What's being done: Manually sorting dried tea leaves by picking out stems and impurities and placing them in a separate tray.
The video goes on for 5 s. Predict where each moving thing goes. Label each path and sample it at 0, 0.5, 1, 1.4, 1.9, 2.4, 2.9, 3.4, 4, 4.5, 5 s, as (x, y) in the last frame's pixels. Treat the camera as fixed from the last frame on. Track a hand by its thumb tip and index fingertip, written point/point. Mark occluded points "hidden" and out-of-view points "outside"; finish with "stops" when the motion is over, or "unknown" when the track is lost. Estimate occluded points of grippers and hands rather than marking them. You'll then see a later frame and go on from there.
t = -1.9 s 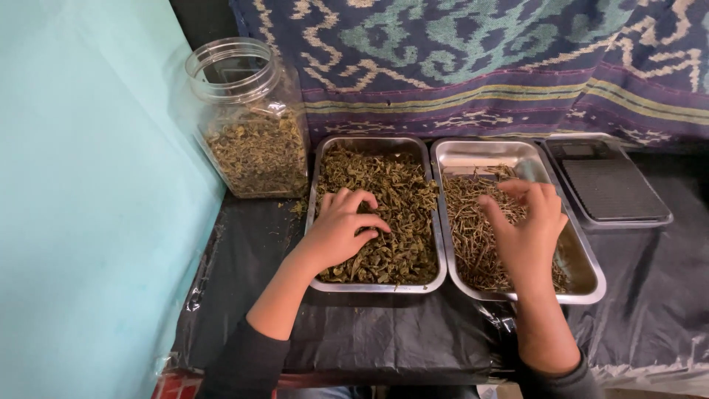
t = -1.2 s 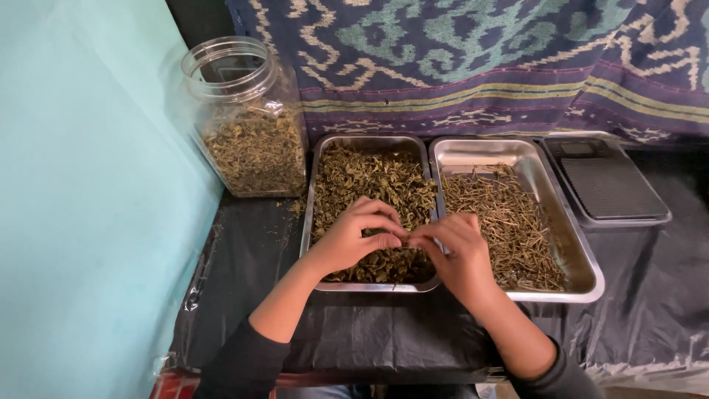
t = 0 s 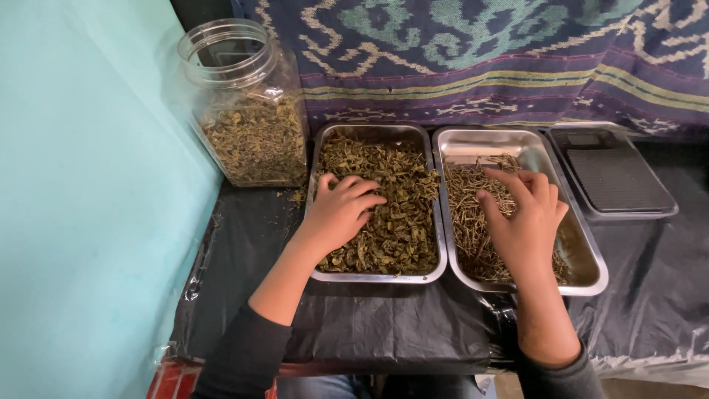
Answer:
pinch of dried tea leaves: hidden hidden hidden hidden hidden hidden (355, 176) (356, 177) (203, 22) hidden hidden
left hand: (367, 212)/(381, 202) (379, 216)/(383, 202) (370, 201)/(369, 203) (359, 230)/(371, 200) (362, 189)/(363, 163) (371, 217)/(376, 198) (361, 187)/(364, 177) (361, 184)/(365, 177) (212, 45)/(207, 28) (355, 180)/(368, 157) (355, 179)/(360, 160)
right hand: (479, 191)/(488, 172) (478, 192)/(484, 175) (474, 197)/(479, 179) (473, 198)/(476, 180) (475, 196)/(479, 179) (472, 199)/(476, 181) (473, 197)/(475, 181) (472, 196)/(475, 180) (472, 201)/(476, 183) (469, 197)/(474, 181) (467, 198)/(468, 182)

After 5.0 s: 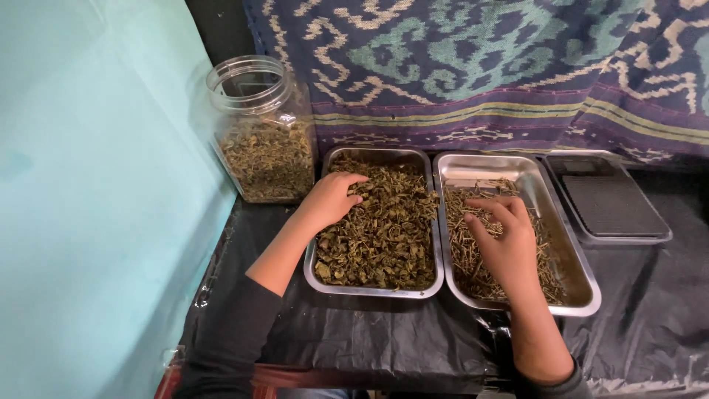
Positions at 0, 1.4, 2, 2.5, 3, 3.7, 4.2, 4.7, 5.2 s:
pinch of dried tea leaves: hidden (362, 183) (361, 181) (361, 179) (338, 173) (344, 172) hidden hidden hidden
left hand: (361, 197)/(366, 179) (373, 190)/(367, 182) (378, 221)/(373, 212) (376, 184)/(384, 186) (347, 168)/(360, 166) (360, 174)/(368, 177) (232, 86)/(223, 39) (370, 220)/(370, 216) (389, 221)/(389, 221)
right hand: (467, 217)/(468, 202) (464, 216)/(466, 202) (463, 216)/(464, 202) (465, 214)/(465, 201) (464, 213)/(463, 200) (464, 214)/(462, 203) (460, 217)/(462, 202) (461, 216)/(460, 202) (436, 226)/(434, 211)

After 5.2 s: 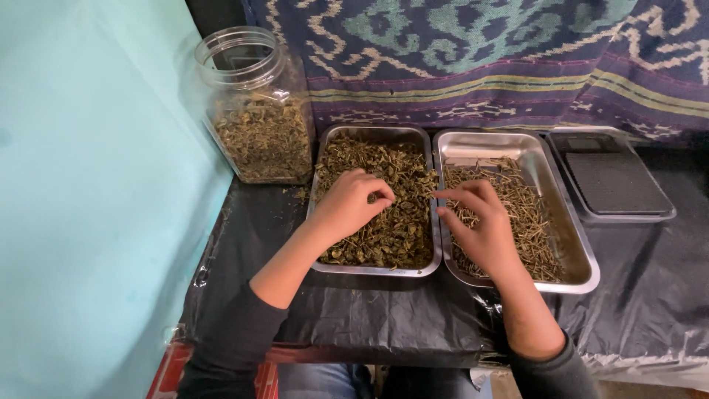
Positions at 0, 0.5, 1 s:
left hand: (389, 202)/(389, 203) (371, 184)/(373, 179) (362, 210)/(366, 206)
right hand: (438, 207)/(435, 192) (469, 197)/(475, 194) (474, 193)/(477, 179)

